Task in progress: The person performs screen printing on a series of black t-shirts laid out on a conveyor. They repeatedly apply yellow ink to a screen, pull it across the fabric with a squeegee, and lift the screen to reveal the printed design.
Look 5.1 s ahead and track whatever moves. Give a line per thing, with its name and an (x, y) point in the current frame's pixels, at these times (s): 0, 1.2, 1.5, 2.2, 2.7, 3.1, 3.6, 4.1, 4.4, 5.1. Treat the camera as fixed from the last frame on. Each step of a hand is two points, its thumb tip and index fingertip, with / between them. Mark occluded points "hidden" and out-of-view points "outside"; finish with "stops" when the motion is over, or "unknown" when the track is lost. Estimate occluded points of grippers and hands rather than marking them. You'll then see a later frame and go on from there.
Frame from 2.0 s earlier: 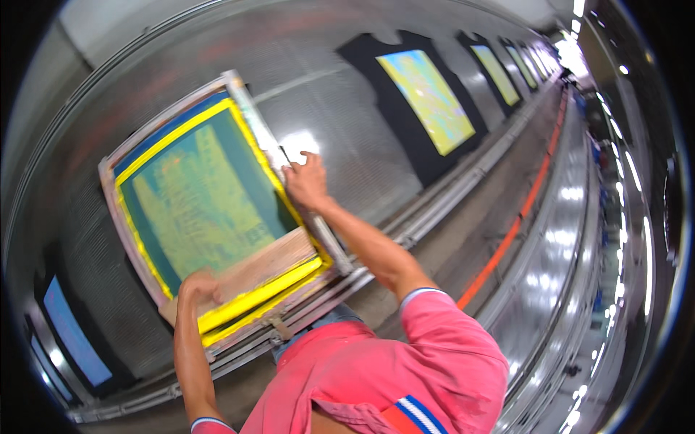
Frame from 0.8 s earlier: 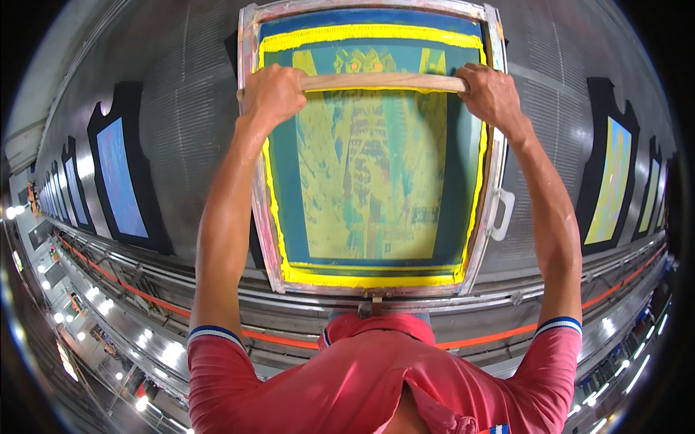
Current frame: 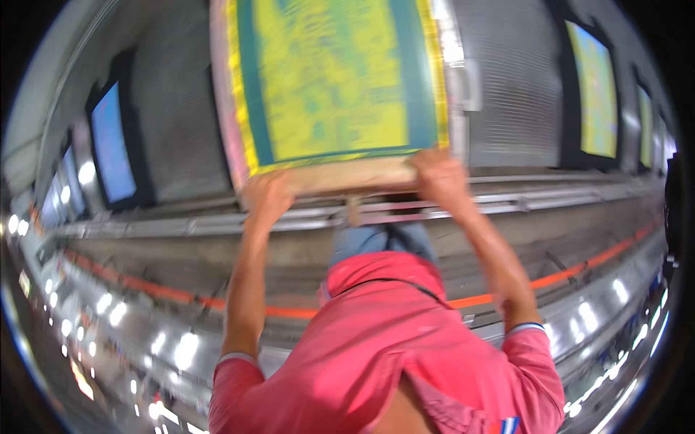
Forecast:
screen printing frame with green mesh: (339, 71) (339, 53) (330, 61) (251, 81) (261, 80) (257, 80) (261, 80) (258, 89) stops
wooden squeegee: (347, 177) (348, 171) (345, 174) (266, 188) (270, 182) (270, 190) (274, 167) (223, 44) (223, 4) (227, 61)
left hand: (286, 189)/(289, 170) (318, 180)/(323, 168) (318, 177)/(319, 175) (238, 200)/(245, 185) (239, 191)/(243, 175) (236, 201)/(243, 190) (242, 181)/(246, 177) (209, 49)/(210, 47) (184, 31)/(184, 25) (183, 86)/(190, 75)
right hand: (421, 170)/(413, 163) (473, 47)/(477, 43) (480, 51)/(484, 46) (360, 66)/(362, 62) (359, 65)/(360, 61) (353, 63)/(353, 61) (359, 66)/(361, 62) (290, 15)/(294, 14) outside (293, 28)/(293, 30)

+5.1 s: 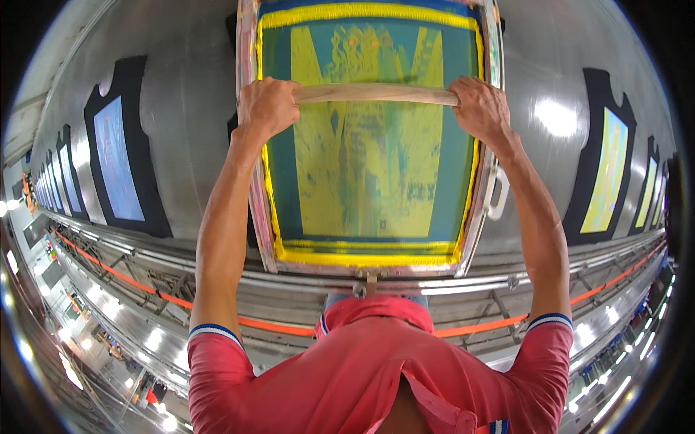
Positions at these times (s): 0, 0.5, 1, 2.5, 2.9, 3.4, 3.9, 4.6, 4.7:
screen printing frame with green mesh: (367, 132) (367, 132) (365, 127) (184, 140) (162, 137) (167, 141) (160, 138) (146, 140) (147, 141)
wooden squeegee: (367, 94) (368, 235) (365, 242) (190, 239) (171, 231) (174, 229) (167, 222) (154, 231) (154, 232)
left hand: (287, 101)/(297, 87) (298, 232)/(307, 216) (327, 249)/(328, 230) (179, 242)/(179, 233) (153, 234)/(155, 227) (152, 231)/(155, 223) (162, 231)/(160, 217) (152, 237)/(144, 226) (151, 238)/(144, 228)
right hand: (460, 94)/(458, 95) (443, 232)/(441, 233) (479, 187)/(495, 170) (265, 147)/(271, 148) (203, 153)/(219, 157) (206, 154)/(220, 152) (192, 155)/(196, 151) (219, 181)/(226, 180) (218, 183)/(227, 182)

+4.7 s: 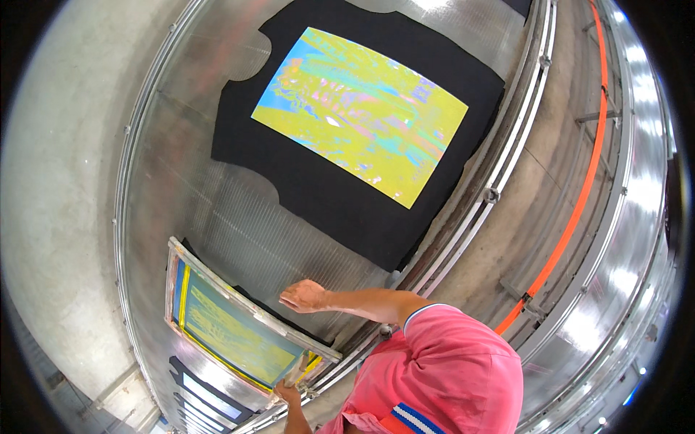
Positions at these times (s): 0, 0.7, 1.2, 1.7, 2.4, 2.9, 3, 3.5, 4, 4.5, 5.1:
screen printing frame with green mesh: (239, 330) (239, 334) (243, 330) (243, 320) (245, 316) (241, 319) (248, 324) stops
wooden squeegee: (291, 375) (293, 379) (296, 377) (291, 373) (303, 364) (292, 349) (285, 355) (196, 311) (184, 297) (219, 327) (292, 374)
left hand: (292, 381)/(281, 378) (292, 383)/(285, 380) (294, 382)/(288, 379) (293, 377)/(288, 376) (293, 374)/(290, 369) (286, 361)/(287, 358) (280, 363)/(281, 359) (196, 320)/(194, 317) (182, 319)/(180, 313) (214, 345)/(213, 338) (279, 387)/(275, 380)
right hand: (282, 302)/(287, 297) (287, 306)/(290, 302) (289, 304)/(291, 301) (280, 297)/(288, 290) (259, 295)/(262, 289) (262, 291)/(267, 287) (258, 294)/(260, 284) (202, 282)/(201, 278) (189, 268)/(184, 262) (226, 303)/(224, 300) (309, 355)/(304, 354)

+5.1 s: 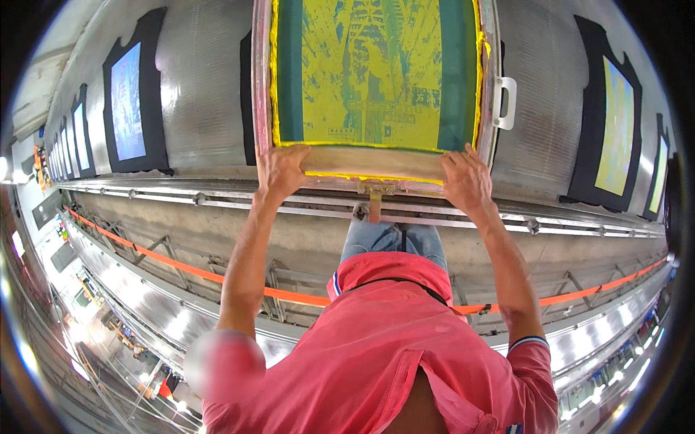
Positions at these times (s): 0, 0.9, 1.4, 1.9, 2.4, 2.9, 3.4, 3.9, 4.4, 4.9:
screen printing frame with green mesh: (375, 71) (375, 65) (327, 50) (220, 75) (183, 83) (191, 84) (199, 77) (190, 92) stops
wooden squeegee: (371, 163) (371, 170) (313, 176) (200, 193) (161, 187) (159, 190) (162, 167) (140, 25) (146, 12) (137, 87)
left hand: (298, 161)/(307, 147) (340, 170)/(345, 161) (291, 177)/(292, 168) (188, 193)/(189, 189) (150, 188)/(153, 179) (152, 189)/(153, 186) (149, 168)/(155, 159) (128, 39)/(133, 32) (122, 33)/(130, 25) (120, 95)/(127, 89)
right hand: (452, 168)/(447, 161) (504, 69)/(505, 71) (515, 60)/(517, 64) (346, 33)/(359, 34) (223, 79)/(237, 76) (238, 75)/(249, 71) (223, 77)/(237, 70) outside outside (162, 71)/(163, 70)

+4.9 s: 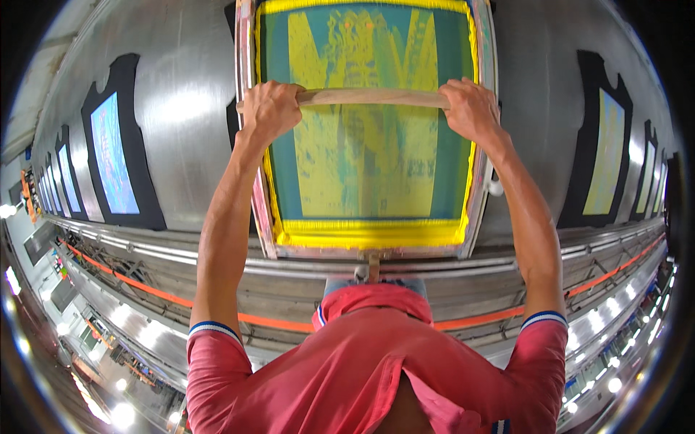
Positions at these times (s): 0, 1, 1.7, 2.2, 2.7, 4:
screen printing frame with green mesh: (366, 122) (366, 110) (374, 111) (269, 111) (170, 119) (168, 121)
wooden squeegee: (367, 98) (371, 226) (356, 244) (253, 259) (173, 225) (182, 197)
left hand: (288, 101)/(298, 94) (330, 232)/(326, 215) (327, 240)/(329, 237) (221, 246)/(224, 243) (154, 232)/(152, 221) (157, 206)/(160, 196)
right hand: (454, 101)/(449, 99) (477, 160)/(496, 140) (519, 136)/(521, 137) (440, 143)/(446, 135) (205, 130)/(216, 127) (210, 124)/(216, 125)

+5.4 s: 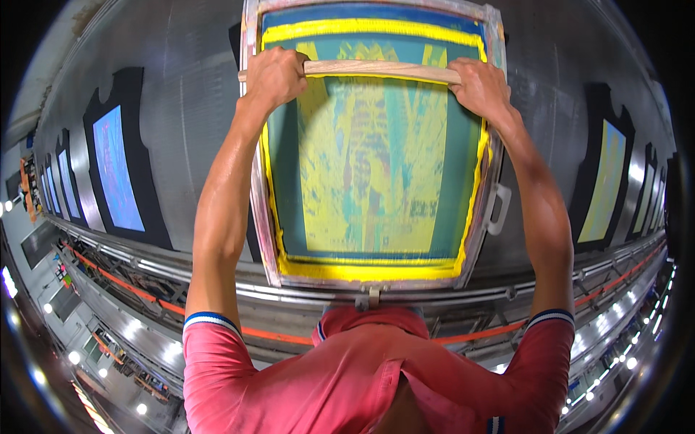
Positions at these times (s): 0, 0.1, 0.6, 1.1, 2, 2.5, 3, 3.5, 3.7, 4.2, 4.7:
screen printing frame with green mesh: (374, 150) (374, 150) (374, 150) (374, 150) (375, 149) (361, 160) (320, 132) (290, 142) (297, 149) (291, 138) (286, 153)
wooden squeegee: (367, 71) (367, 93) (370, 223) (369, 261) (365, 275) (343, 279) (313, 269) (290, 261) (291, 276) (297, 229) (276, 133)
left hand: (294, 73)/(304, 67) (295, 94)/(305, 87) (302, 221)/(313, 210) (317, 261)/(316, 250) (343, 273)/(345, 271) (320, 278)/(325, 272) (283, 282)/(287, 266) (258, 268)/(264, 254) (264, 278)/(270, 266) (257, 242)/(257, 227) (248, 135)/(251, 129)
right hand: (461, 83)/(452, 73) (461, 103)/(454, 95) (446, 228)/(441, 218) (415, 282)/(420, 251) (528, 178)/(518, 183) (522, 192)/(511, 202) (462, 175)/(455, 176) (420, 169)/(419, 170) (422, 168)/(419, 170) (424, 167)/(418, 168) (370, 140)/(372, 134)

